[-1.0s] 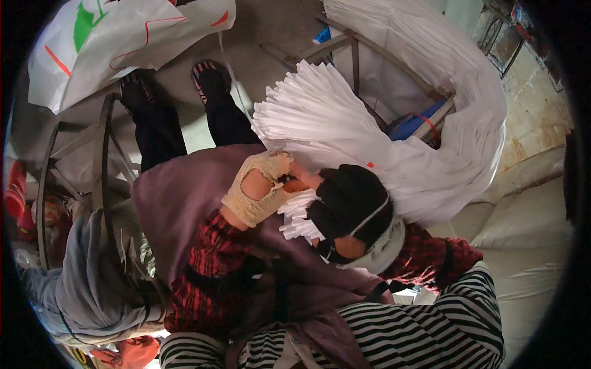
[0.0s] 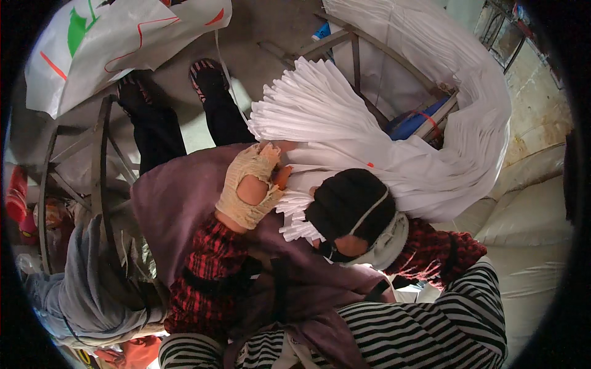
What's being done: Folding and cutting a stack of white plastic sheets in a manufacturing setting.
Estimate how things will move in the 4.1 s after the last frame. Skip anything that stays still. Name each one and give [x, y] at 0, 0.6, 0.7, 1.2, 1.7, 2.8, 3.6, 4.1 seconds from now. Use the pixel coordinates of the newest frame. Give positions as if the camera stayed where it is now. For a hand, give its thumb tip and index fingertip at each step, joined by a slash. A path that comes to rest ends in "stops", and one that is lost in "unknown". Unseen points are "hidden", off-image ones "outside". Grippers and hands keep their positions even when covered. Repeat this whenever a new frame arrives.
stack of folded white plastic sheets: [388, 154] [390, 155] [388, 155] [388, 156] [387, 158] [386, 164] [383, 166] [376, 163]
left hand: [284, 172]/[283, 157] [279, 191]/[285, 180] [279, 190]/[287, 178] [298, 172]/[295, 158] [299, 186]/[292, 178] [308, 204]/[300, 178] [289, 195]/[285, 187] [256, 164]/[256, 163]
right hand: [326, 233]/[319, 210] [325, 234]/[316, 216] [324, 233]/[316, 214] [325, 233]/[318, 217] [322, 237]/[317, 221] [328, 262]/[320, 248] [323, 250]/[321, 238] [303, 230]/[304, 217]

